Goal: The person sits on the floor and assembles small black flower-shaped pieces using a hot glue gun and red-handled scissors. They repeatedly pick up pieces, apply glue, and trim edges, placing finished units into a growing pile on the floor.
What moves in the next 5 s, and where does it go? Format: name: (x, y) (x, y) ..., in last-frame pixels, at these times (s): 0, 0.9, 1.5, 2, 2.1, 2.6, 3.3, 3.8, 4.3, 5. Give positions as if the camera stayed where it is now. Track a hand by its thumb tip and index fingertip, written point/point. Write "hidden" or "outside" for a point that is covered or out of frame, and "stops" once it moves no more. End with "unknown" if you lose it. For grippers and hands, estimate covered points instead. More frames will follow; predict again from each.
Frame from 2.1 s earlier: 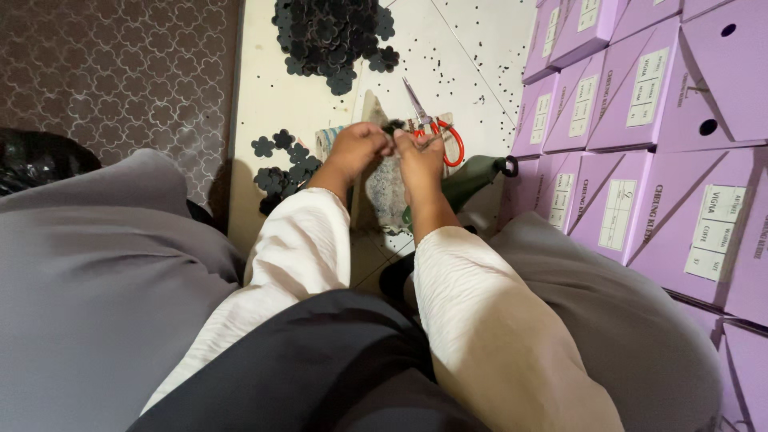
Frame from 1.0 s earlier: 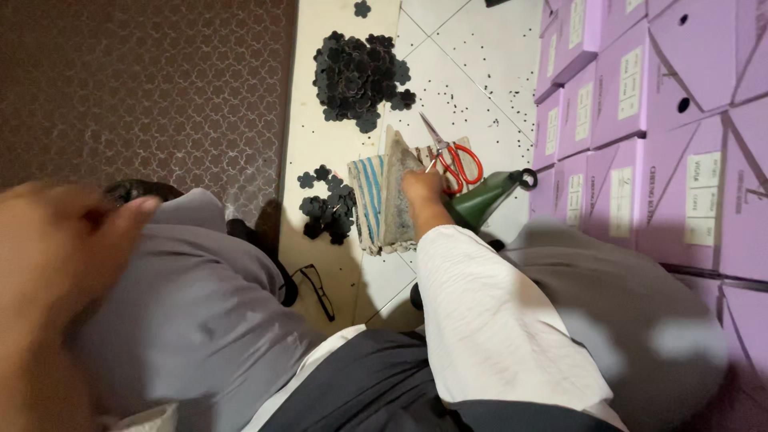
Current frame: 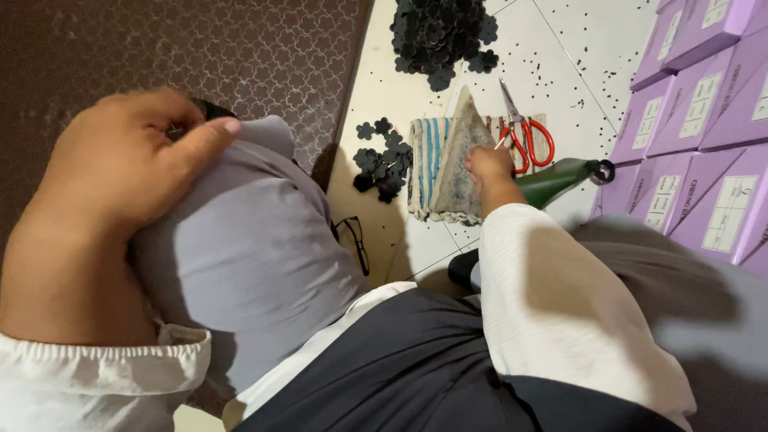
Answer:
thin metal hole punch: (500, 143) (491, 155) (503, 162) (509, 157) (517, 156) (511, 161) (499, 163) stops
black flower cutout: hidden hidden (356, 162) (463, 149) (480, 160) stops
left hand: (225, 131)/(194, 125) (361, 174)/(355, 161) (356, 164)/(353, 151) (457, 149)/(456, 143) (474, 162)/(473, 154) (475, 162)/(452, 144) (474, 163)/(450, 144) (467, 160)/(447, 143) (475, 165)/(444, 143) (462, 157)/(455, 136)
right hand: (472, 149)/(475, 149) (466, 164)/(471, 165) (478, 171)/(481, 171) (506, 155)/(512, 147) (512, 152)/(518, 146) (504, 158)/(503, 156) (494, 163)/(495, 159) stops

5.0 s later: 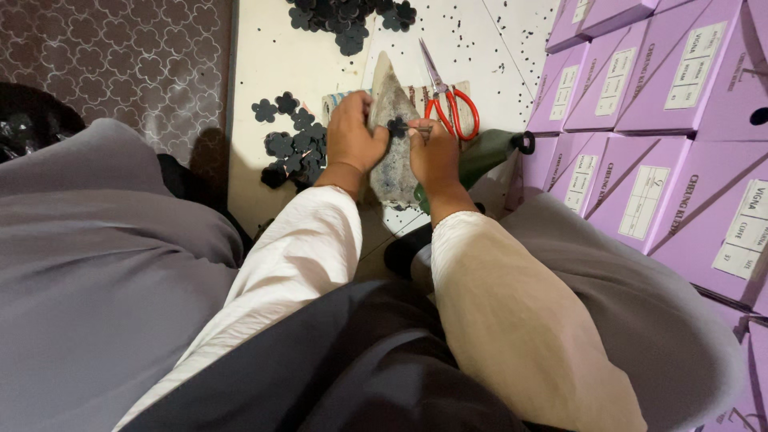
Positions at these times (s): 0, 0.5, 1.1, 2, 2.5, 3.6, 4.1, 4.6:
green plastic shoe last: (485, 154) (485, 154) (478, 157) (440, 93) (444, 93) (428, 109) stops
left hand: (378, 124)/(368, 100) (405, 131)/(407, 112) (405, 131)/(405, 127) (408, 125)/(411, 121) (413, 125)/(420, 114) (410, 130)/(412, 124) stops
right hand: (413, 131)/(412, 125) (406, 129)/(409, 122) (460, 154)/(486, 165) (416, 137)/(456, 98) (415, 132)/(457, 100) (411, 159)/(448, 124) (412, 159)/(447, 128) (414, 156)/(450, 121)

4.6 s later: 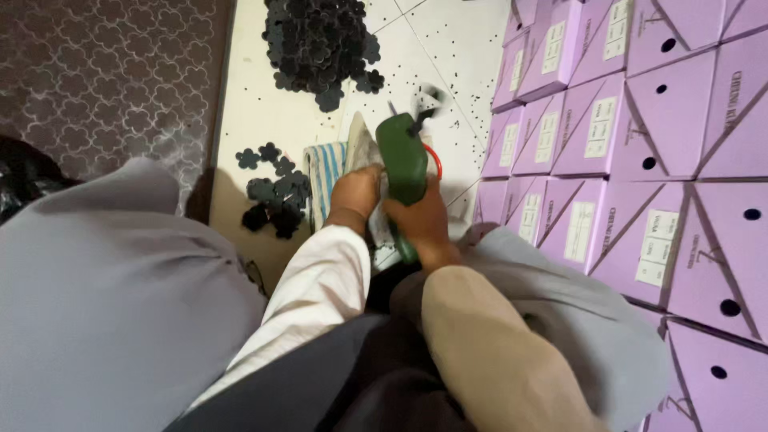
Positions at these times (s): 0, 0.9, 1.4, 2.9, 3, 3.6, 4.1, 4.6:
green plastic shoe last: (402, 162) (462, 206) stops
black flower cutout: hidden hidden (372, 159) (376, 147) (373, 146) (356, 126) (319, 131) hidden
left hand: (376, 176)/(382, 170) (373, 175)/(376, 172) (367, 174)/(363, 163) (372, 152)/(369, 148) (367, 151)/(362, 144) (356, 133)/(342, 121) (319, 131)/(322, 133) (256, 85)/(250, 80)
right hand: (386, 201)/(415, 171) (378, 171)/(380, 163) (393, 162)/(395, 158) (389, 167)/(387, 175) (383, 167)/(377, 180) (389, 167)/(382, 179) (375, 168)/(365, 180) (366, 170)/(358, 183)

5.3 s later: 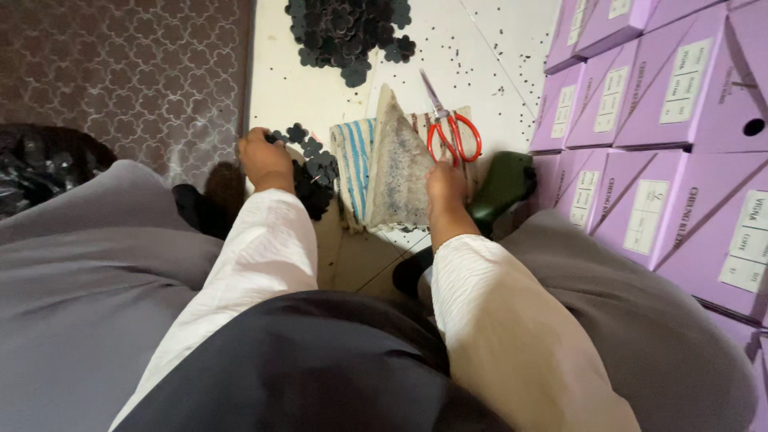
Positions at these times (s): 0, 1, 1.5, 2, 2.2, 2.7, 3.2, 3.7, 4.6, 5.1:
thin metal hole punch: (432, 157) (432, 142) (432, 145) (437, 144) (424, 145) (420, 146) (425, 146) (410, 147) stops
black flower cutout: (271, 138) (395, 148) stops
left hand: (279, 145)/(268, 133) (379, 167)/(382, 143) (398, 158)/(373, 122) (398, 161)/(390, 145) (394, 154)/(392, 148) (399, 136)/(401, 137) (402, 156)/(392, 115) (390, 153)/(354, 122) (393, 153)/(356, 123) (369, 141)/(364, 124)
right hand: (443, 156)/(432, 164) (441, 139)/(440, 137) (450, 138)/(441, 140) (456, 139)/(452, 142) (453, 138)/(449, 143) (444, 139)/(440, 143) (449, 141)/(444, 145) (424, 140)/(421, 143) (415, 144)/(414, 144) (412, 147)/(414, 144)

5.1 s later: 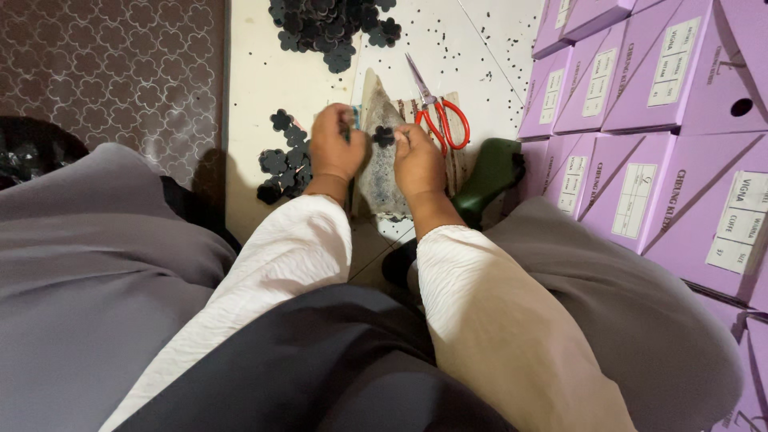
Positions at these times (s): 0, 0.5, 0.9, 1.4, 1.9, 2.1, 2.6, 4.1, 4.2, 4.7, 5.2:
green plastic shoe last: (490, 176) (490, 176) (498, 169) (502, 171) (484, 139) (457, 102) (405, 114) (410, 105) (431, 64) (466, 117) (484, 167)
left hand: (355, 129)/(349, 111) (390, 134)/(393, 123) (394, 136)/(390, 133) (399, 138)/(396, 136) (400, 131)/(399, 131) (404, 129)/(405, 124) (396, 130)/(400, 132) (396, 129)/(398, 129) (396, 130)/(399, 133) (396, 131)/(399, 134) (399, 132)/(394, 135)
right hand: (399, 135)/(401, 131) (387, 133)/(392, 125) (455, 171)/(468, 165) (467, 188)/(480, 186) (456, 151)/(468, 150) (435, 137)/(462, 126) (405, 161)/(440, 110) (410, 146)/(443, 104) (418, 117)/(467, 83) (438, 146)/(475, 135) (459, 149)/(492, 134)

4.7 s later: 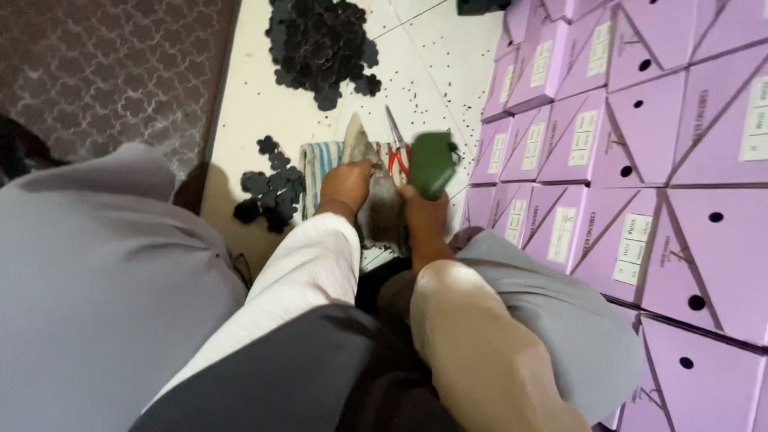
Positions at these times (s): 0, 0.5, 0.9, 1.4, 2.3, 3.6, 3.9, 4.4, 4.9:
green plastic shoe last: (431, 166) (441, 208) stops
thin metal hole punch: (376, 166) (371, 166) (372, 166) (368, 151) (368, 160) (371, 178) stops
black flower cutout: hidden hidden (360, 168) (357, 144) (363, 149) hidden hidden hidden hidden
left hand: (365, 171)/(366, 174) (368, 172)/(362, 174) (354, 172)/(357, 160) (355, 148)/(350, 141) (356, 155)/(352, 150) (319, 53)/(310, 45) (243, 101)/(250, 103) (248, 157)/(243, 139) (262, 143)/(253, 141)
right hand: (404, 187)/(432, 182) (418, 192)/(446, 182) (370, 166)/(370, 160) (374, 156)/(375, 153) (372, 166)/(369, 172) (384, 178)/(371, 186) (385, 179)/(371, 186) (381, 180)/(371, 186) (377, 183)/(372, 186)

